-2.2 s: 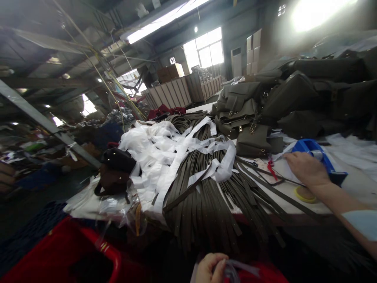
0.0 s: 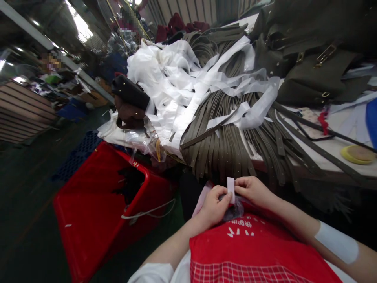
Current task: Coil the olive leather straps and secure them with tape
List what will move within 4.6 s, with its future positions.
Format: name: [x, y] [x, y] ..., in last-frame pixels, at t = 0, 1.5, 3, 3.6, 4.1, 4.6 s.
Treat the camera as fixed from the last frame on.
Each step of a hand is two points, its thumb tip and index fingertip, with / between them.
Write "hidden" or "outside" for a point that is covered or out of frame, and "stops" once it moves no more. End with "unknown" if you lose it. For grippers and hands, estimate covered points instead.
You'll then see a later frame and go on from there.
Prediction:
coiled olive strap in white sleeve: [236, 209] [237, 202] [231, 187] [241, 174] [243, 176] [245, 178]
white paper band: [231, 189] [240, 200] [235, 179] [235, 173] [239, 175] [244, 178]
left hand: [230, 194]/[232, 199] [240, 200]/[240, 205] [236, 173]/[239, 173] [235, 168]/[232, 163] unknown
right hand: [231, 189]/[234, 194] [236, 192]/[238, 196] [245, 187]/[233, 171] outside outside unknown

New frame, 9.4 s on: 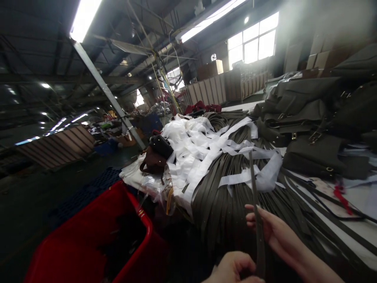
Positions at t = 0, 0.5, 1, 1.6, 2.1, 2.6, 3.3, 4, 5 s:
olive leather strap: [257, 212] [305, 210] [300, 207] [296, 204] [280, 198] stops
translucent white sleeve: [270, 171] [270, 171] [270, 171] [263, 182] [270, 222] [277, 231] [281, 248] [253, 259] [259, 253]
left hand: outside/[257, 281] [249, 266]/[247, 272] [248, 206]/[248, 207] [251, 187]/[252, 186] [258, 254]/[259, 263] outside outside [256, 234]/[262, 240] [264, 247]/[252, 247]
right hand: [256, 209]/[247, 208] [308, 196]/[301, 193] unknown

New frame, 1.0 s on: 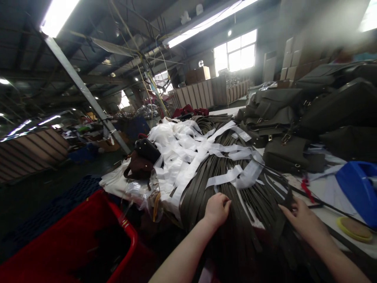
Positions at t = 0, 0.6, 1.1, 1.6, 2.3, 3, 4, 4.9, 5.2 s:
olive leather strap: [275, 200] [272, 198] [259, 194] [259, 194] [259, 194] [259, 194] [259, 194] [257, 196] [264, 223]
translucent white sleeve: [250, 173] [245, 180] [250, 215] [256, 224] [257, 238] [233, 252] [239, 245] [223, 245] [221, 243]
left hand: [232, 204]/[233, 204] [235, 186]/[235, 185] [240, 248]/[241, 256] outside outside [237, 229]/[243, 234] [244, 239]/[235, 242] [232, 249]/[221, 255] [232, 252]/[225, 255]

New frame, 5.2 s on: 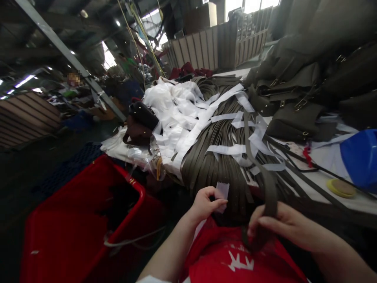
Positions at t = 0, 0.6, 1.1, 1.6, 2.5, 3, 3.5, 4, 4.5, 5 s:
olive leather strap: [268, 181] [301, 171] [339, 171] [330, 170] [286, 170] [282, 150] [265, 152] [250, 159] [244, 160] [247, 136]
translucent white sleeve: [221, 197] [235, 205] [226, 203] [228, 206] [238, 197] [234, 197] [231, 192] [231, 192] [232, 194] [237, 184]
left hand: [229, 203]/[222, 204] [237, 218]/[232, 215] [230, 215]/[224, 211] [233, 217]/[229, 211] [236, 192]/[237, 203] [233, 191]/[234, 202] [229, 188]/[233, 196] [231, 187]/[235, 195] [230, 183]/[234, 192] [236, 143]/[241, 154]
right hand: [257, 221]/[253, 233] [258, 182]/[251, 187] [316, 163]/[298, 171] [311, 164]/[298, 173] [269, 164]/[254, 168] [264, 160]/[252, 162] [246, 169]/[231, 172] [239, 173]/[227, 171] [236, 161]/[226, 159] [244, 109]/[229, 117]

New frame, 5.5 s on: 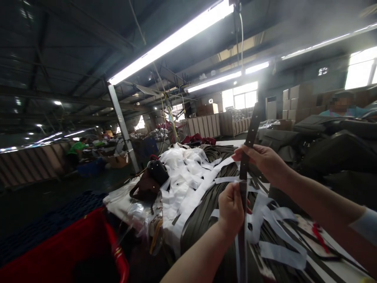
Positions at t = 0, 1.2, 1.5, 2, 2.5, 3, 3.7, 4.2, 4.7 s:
olive leather strap: [243, 177] [252, 207] [245, 216] [246, 278] outside [224, 262] [235, 263] [226, 261] [214, 275]
translucent white sleeve: [242, 232] [252, 211] [245, 216] [246, 278] outside [224, 262] [235, 263] [226, 261] [214, 275]
left hand: [237, 183]/[243, 195] [247, 137]/[251, 150] [238, 133]/[243, 145] [217, 233]/[218, 229] outside [213, 227]/[219, 224] [233, 246]/[236, 273] [222, 243]/[222, 249] [200, 271]/outside
right hand: [240, 146]/[236, 154] [242, 102]/[238, 113] [235, 119]/[232, 128] [240, 275]/outside outside outside [240, 268]/[222, 241] outside outside

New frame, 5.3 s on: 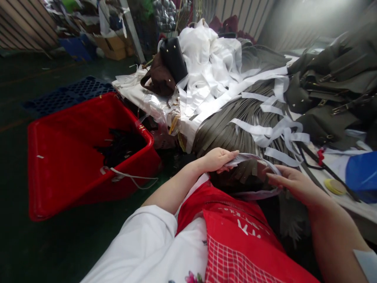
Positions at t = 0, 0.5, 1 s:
olive leather strap: [244, 157] [243, 153] [232, 158]
translucent white sleeve: [244, 157] [243, 153] [232, 158]
left hand: [242, 152]/[231, 169] [243, 130]/[241, 153] [226, 160]/[216, 167]
right hand: [265, 175]/[262, 174] [251, 175]/[243, 169] [251, 159]/[242, 164]

